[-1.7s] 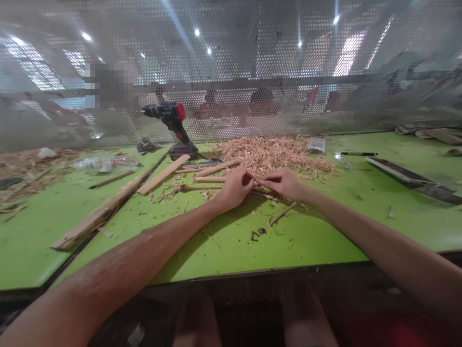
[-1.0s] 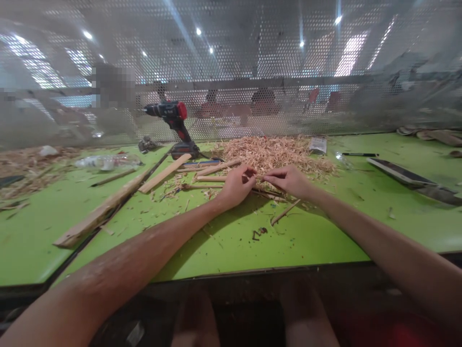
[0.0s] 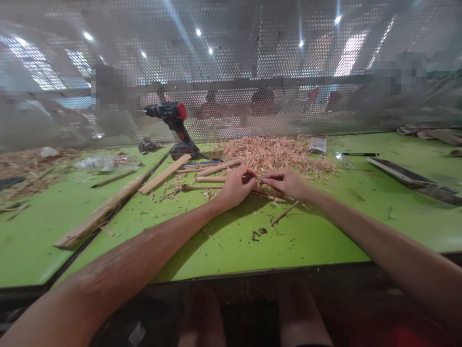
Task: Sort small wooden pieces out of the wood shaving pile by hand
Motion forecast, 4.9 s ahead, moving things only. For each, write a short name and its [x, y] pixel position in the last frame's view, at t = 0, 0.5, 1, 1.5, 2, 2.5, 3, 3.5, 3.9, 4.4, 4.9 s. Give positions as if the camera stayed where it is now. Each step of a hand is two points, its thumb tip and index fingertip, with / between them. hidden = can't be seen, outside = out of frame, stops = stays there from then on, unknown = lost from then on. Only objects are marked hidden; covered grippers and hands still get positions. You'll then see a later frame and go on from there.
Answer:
left hand: [255, 179]/[255, 179] [258, 182]/[254, 184] [255, 182]/[255, 184] [256, 183]/[257, 185] [255, 187]/[254, 188] [256, 185]/[254, 187] [252, 180]/[252, 182] [254, 178]/[256, 178] [252, 177]/[252, 181] [243, 171]/[243, 176] [238, 170]/[246, 167]
right hand: [255, 178]/[258, 191] [257, 183]/[257, 192] [258, 181]/[258, 189] [258, 183]/[256, 189] [260, 186]/[261, 193] [261, 185]/[263, 191] [259, 186]/[254, 191] [259, 183]/[248, 184] [265, 176]/[258, 181] [256, 185]/[250, 190] [248, 192]/[248, 198]

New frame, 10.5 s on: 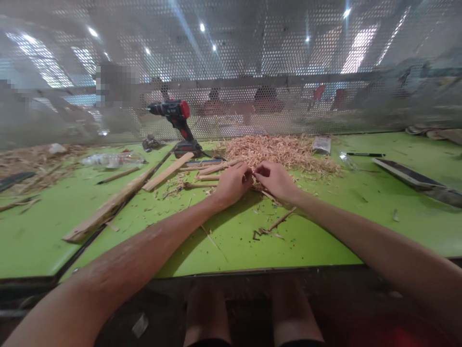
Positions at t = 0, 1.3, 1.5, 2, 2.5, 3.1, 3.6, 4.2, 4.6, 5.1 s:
right hand: [253, 175]/[254, 178] [256, 176]/[256, 185] [256, 177]/[256, 186] [257, 176]/[254, 184] [256, 178]/[254, 185] [257, 179]/[255, 187] [257, 179]/[254, 189] [256, 176]/[253, 184] [255, 177]/[254, 185] [256, 174]/[252, 180]

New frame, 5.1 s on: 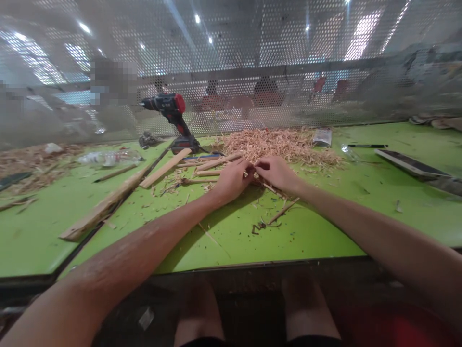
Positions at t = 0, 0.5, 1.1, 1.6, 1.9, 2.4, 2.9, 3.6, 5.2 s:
right hand: [255, 169]/[251, 176] [254, 171]/[251, 176] [251, 165]/[255, 173] [246, 167]/[251, 172] [250, 169]/[252, 173] [251, 170]/[252, 171] [250, 166]/[253, 166] [253, 170]/[256, 170] [268, 162]/[260, 159]

